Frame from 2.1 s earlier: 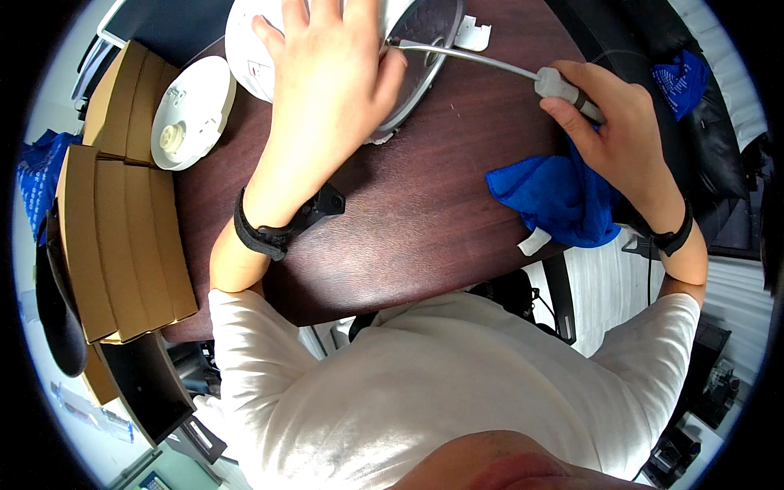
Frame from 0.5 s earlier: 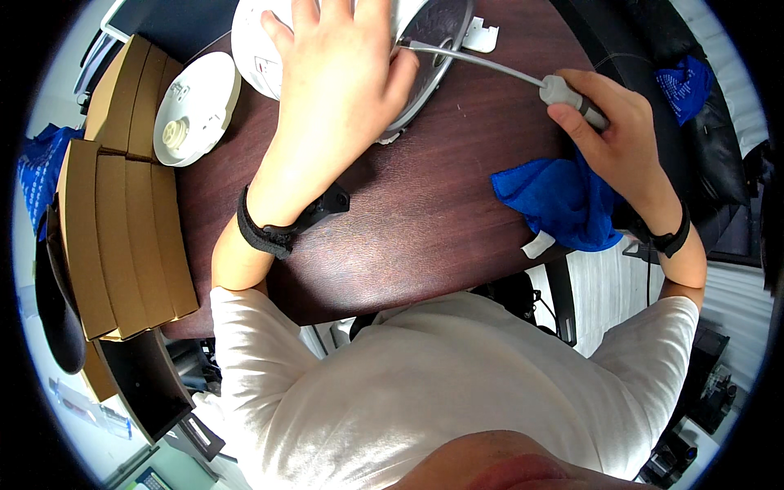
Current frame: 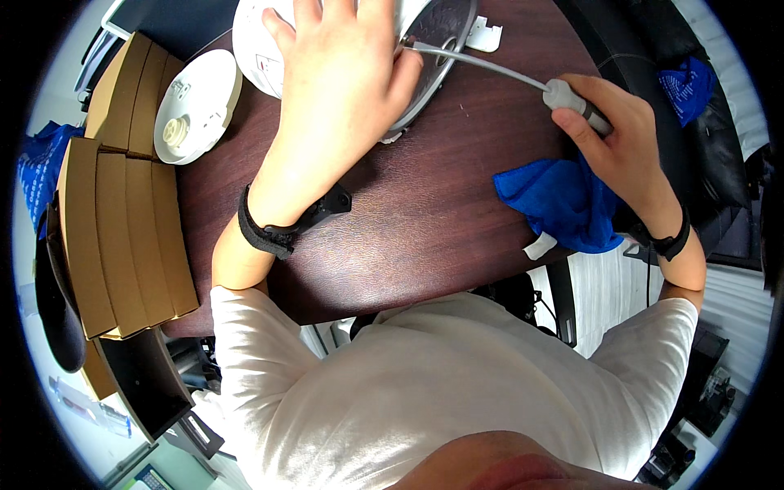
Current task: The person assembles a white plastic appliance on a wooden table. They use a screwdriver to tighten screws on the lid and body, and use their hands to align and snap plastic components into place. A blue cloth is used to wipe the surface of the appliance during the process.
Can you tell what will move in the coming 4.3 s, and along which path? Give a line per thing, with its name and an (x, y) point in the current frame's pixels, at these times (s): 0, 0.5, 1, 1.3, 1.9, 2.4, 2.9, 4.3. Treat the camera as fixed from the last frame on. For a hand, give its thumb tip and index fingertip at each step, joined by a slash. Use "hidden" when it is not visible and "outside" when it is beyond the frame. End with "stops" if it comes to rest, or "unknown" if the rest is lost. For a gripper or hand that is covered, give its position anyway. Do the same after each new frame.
grey-handled screwdriver: (557, 93) (559, 89) (554, 92) (557, 93) (559, 87) (553, 72) (526, 135) (564, 69)
right hand: (549, 117)/(557, 79) (552, 116)/(560, 78) (548, 117)/(555, 80) (549, 119)/(556, 82) (552, 117)/(559, 72) (549, 99)/(548, 63) (535, 134)/(521, 176) (558, 99)/(569, 55)

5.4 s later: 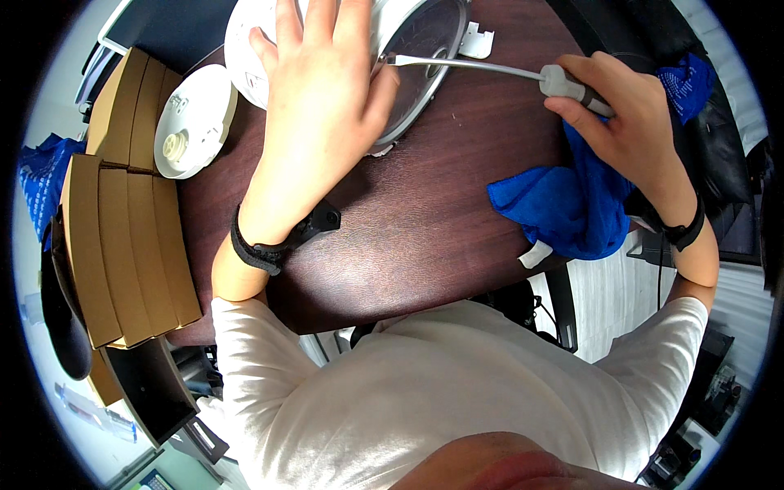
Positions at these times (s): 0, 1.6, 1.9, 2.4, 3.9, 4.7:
grey-handled screwdriver: (552, 80) (535, 105) (514, 118) (538, 100) (479, 38) (504, 44)
white plastic appliance with metal inner lid: (352, 54) (359, 53) (354, 53) (354, 46) (263, 85) (275, 88)
left hand: (370, 75)/outside (374, 60)/outside (366, 55)/outside (352, 59)/outside (294, 70)/(253, 5) (301, 55)/(249, 3)
right hand: (547, 109)/(556, 65) (524, 129)/(538, 106) (502, 138)/(517, 136) (533, 113)/(538, 112) (474, 65)/(484, 42) (495, 65)/(505, 49)

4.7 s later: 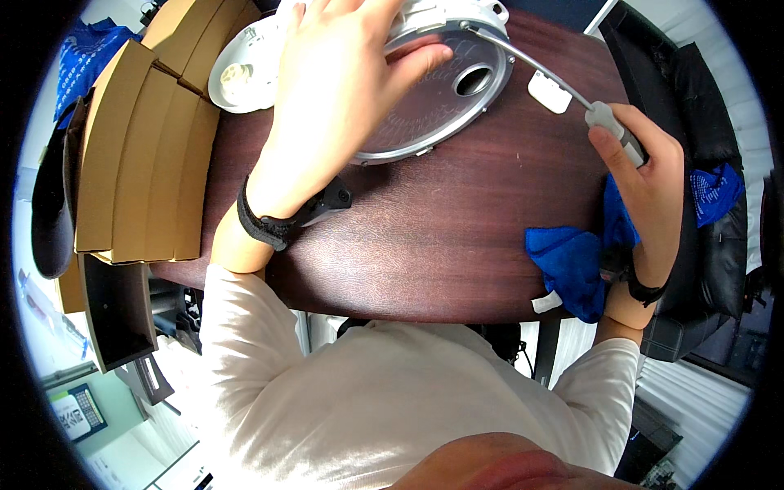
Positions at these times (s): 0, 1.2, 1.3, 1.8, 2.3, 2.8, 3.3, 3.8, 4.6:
grey-handled screwdriver: (599, 116) (598, 143) (605, 152) (552, 199) (530, 229) (600, 168) (600, 161) (593, 141) (536, 195)
left hand: (432, 46)/outside (427, 59)/outside (429, 63)/outside (440, 76)/(416, 2) (444, 74)/outside (440, 73)/outside (441, 73)/outside (440, 73)/outside (437, 74)/outside
right hand: (588, 131)/(597, 120) (585, 157)/(602, 142) (586, 165)/(605, 148) (540, 214)/(542, 226) (544, 213)/(499, 265) (582, 186)/(595, 170) (581, 179)/(598, 161) (574, 160)/(584, 149) (544, 193)/(508, 214)

